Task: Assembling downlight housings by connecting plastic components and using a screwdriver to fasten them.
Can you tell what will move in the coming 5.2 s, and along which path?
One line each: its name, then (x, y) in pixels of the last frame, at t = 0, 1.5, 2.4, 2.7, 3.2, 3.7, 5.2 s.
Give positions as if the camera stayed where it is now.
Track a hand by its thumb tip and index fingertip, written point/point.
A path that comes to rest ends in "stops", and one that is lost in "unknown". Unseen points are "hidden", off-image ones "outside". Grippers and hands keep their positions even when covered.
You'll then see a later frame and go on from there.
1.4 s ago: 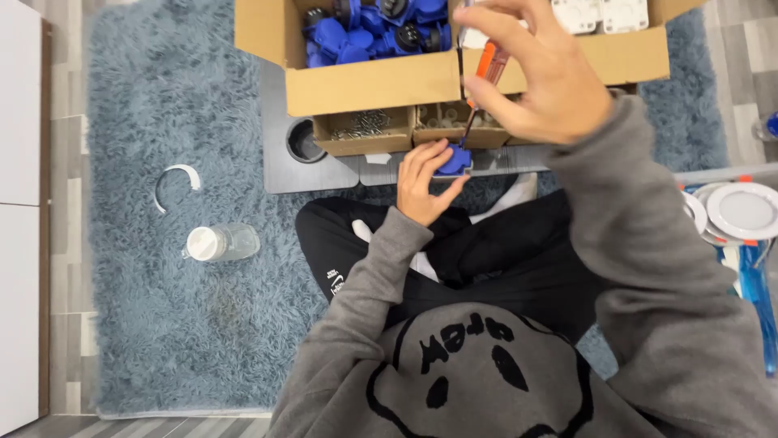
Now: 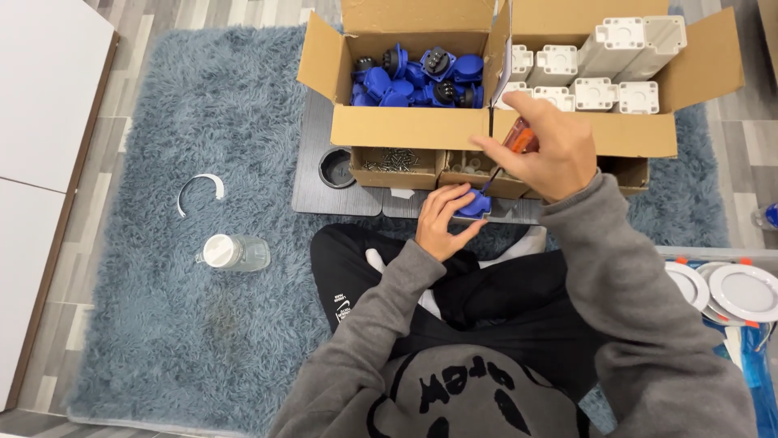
orange-handled screwdriver: (511, 151) (514, 144) (524, 164) (564, 157) (472, 171) (516, 164) (586, 218)
small metal screw: hidden hidden hidden hidden hidden (449, 158) (457, 214)
left hand: (486, 218)/(475, 193) (486, 220)/(474, 193) (495, 235)/(482, 209) (495, 237)/(483, 211) (496, 230)/(487, 206) (487, 233)/(469, 201) (449, 224)/(453, 213)
right hand: (475, 138)/(501, 97) (492, 142)/(515, 96) (495, 167)/(528, 117) (565, 151)/(599, 104) (468, 175)/(493, 156) (523, 169)/(550, 153) (615, 224)/(662, 205)

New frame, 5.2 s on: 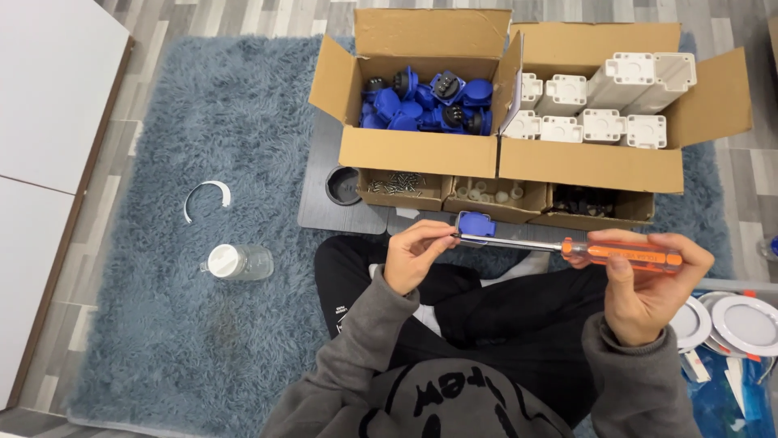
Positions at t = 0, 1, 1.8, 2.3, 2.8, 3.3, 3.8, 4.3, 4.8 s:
orange-handled screwdriver: (583, 251) (567, 219) (530, 240) (520, 237) (536, 242) (530, 236) (530, 231) (525, 226) (523, 226)
small metal screw: (457, 236) (482, 241) (475, 251) (472, 249) (476, 254) (474, 243) stops
left hand: (448, 243)/(453, 233) (489, 269)/(473, 235) (485, 271)/(471, 242) (484, 275)/(471, 246) (484, 272)/(471, 244) (484, 267)/(471, 240) (483, 262)/(471, 233) (483, 250)/(472, 222) (483, 249)/(472, 220)
right hand: (612, 259)/(658, 245) (578, 221)/(626, 183) (520, 251)/(551, 205) (519, 248)/(523, 194) (509, 241)/(541, 202) (550, 255)/(526, 193) (503, 222)/(533, 192) (540, 245)/(514, 185) (493, 215)/(526, 179)

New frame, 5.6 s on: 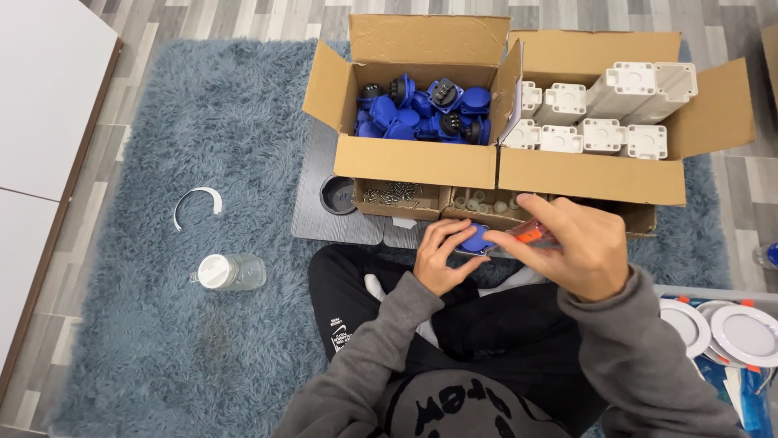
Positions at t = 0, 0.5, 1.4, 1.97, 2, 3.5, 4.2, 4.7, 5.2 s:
orange-handled screwdriver: (525, 236) (517, 238) (518, 238) (519, 229) (519, 229) (512, 245) (527, 220) (505, 210) (469, 199)
right hand: (496, 224)/(517, 191) (536, 250)/(509, 206) (530, 259)/(505, 202) (495, 228)/(510, 194) (494, 230)/(511, 193) (507, 254)/(509, 216) (545, 231)/(586, 217) (516, 218)/(553, 209) (466, 209)/(482, 197)

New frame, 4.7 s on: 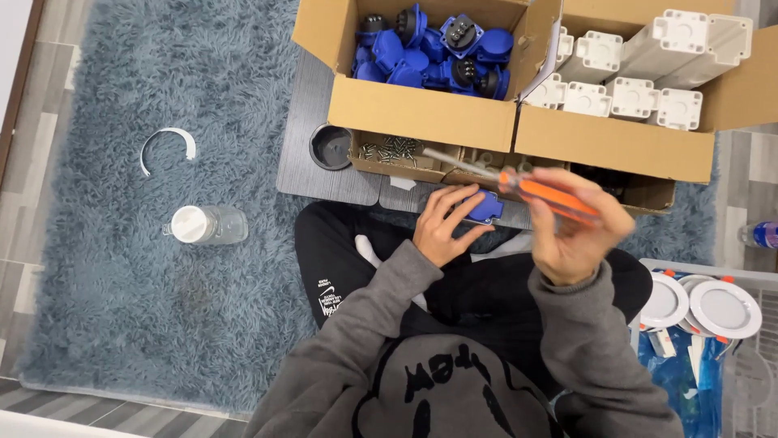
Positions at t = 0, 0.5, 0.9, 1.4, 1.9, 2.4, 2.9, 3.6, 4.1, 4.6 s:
orange-handled screwdriver: (525, 187) (481, 168) (522, 185) (575, 217) (579, 233) (577, 238) (483, 238) (407, 192) (441, 194) (462, 188)
small metal screw: hidden hidden (436, 151) (433, 194) (440, 215) (456, 238) (464, 228) (481, 208) (484, 216) (491, 213)
left hand: (493, 222)/(484, 193) (489, 224)/(480, 190) (461, 216)/(450, 194) (426, 209)/(426, 182) (436, 221)/(441, 209) (449, 243)/(456, 232) (482, 269)/(484, 224) (421, 200)/(347, 146) (452, 204)/(425, 149) (482, 200)/(472, 157)
right hand: (535, 197)/(582, 191) (475, 179)/(497, 167) (532, 192)/(576, 187) (607, 230)/(661, 219) (610, 244)/(664, 230) (600, 246)/(655, 219) (471, 252)/(490, 215) (474, 225)/(494, 201) (469, 234)/(491, 212) (468, 235)/(488, 214)

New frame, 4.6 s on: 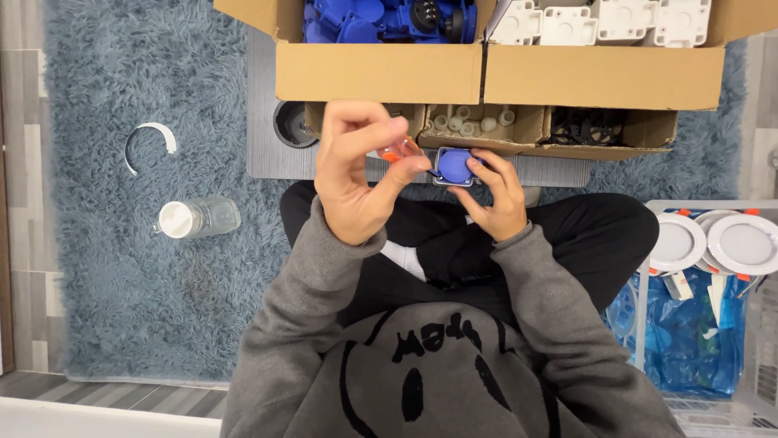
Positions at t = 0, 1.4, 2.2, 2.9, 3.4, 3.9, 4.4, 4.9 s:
orange-handled screwdriver: (401, 152) (433, 176) (428, 179) (434, 193) (438, 189) stops
left hand: (429, 161)/(405, 115) (436, 174)/(456, 145) (460, 187)/(450, 142) (430, 193)/(463, 155) (433, 182)/(465, 148) (431, 186)/(465, 149) (430, 185)/(467, 145) (437, 179)/(469, 146)

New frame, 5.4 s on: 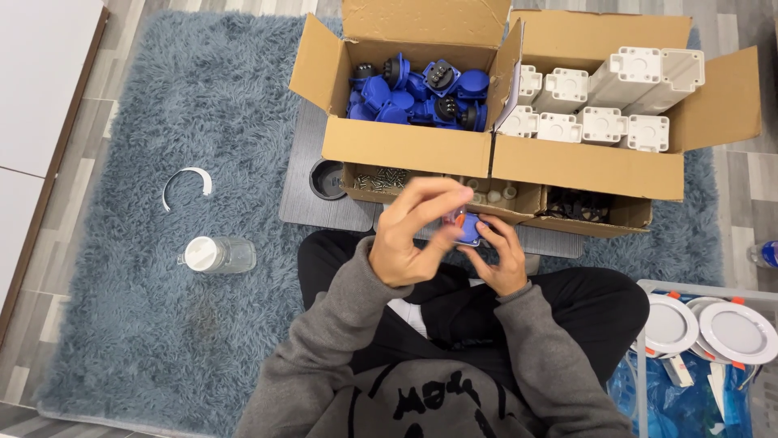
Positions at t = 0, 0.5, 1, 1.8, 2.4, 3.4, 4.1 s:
orange-handled screwdriver: (457, 219) (452, 223) (452, 216) (462, 212) (449, 192) (362, 173) (338, 225)
left hand: (463, 228)/(470, 193) (472, 240)/(467, 192) (470, 222)/(465, 185) (455, 190)/(487, 193) (468, 207)/(464, 156) (379, 171)/(350, 160) (357, 226)/(290, 224)

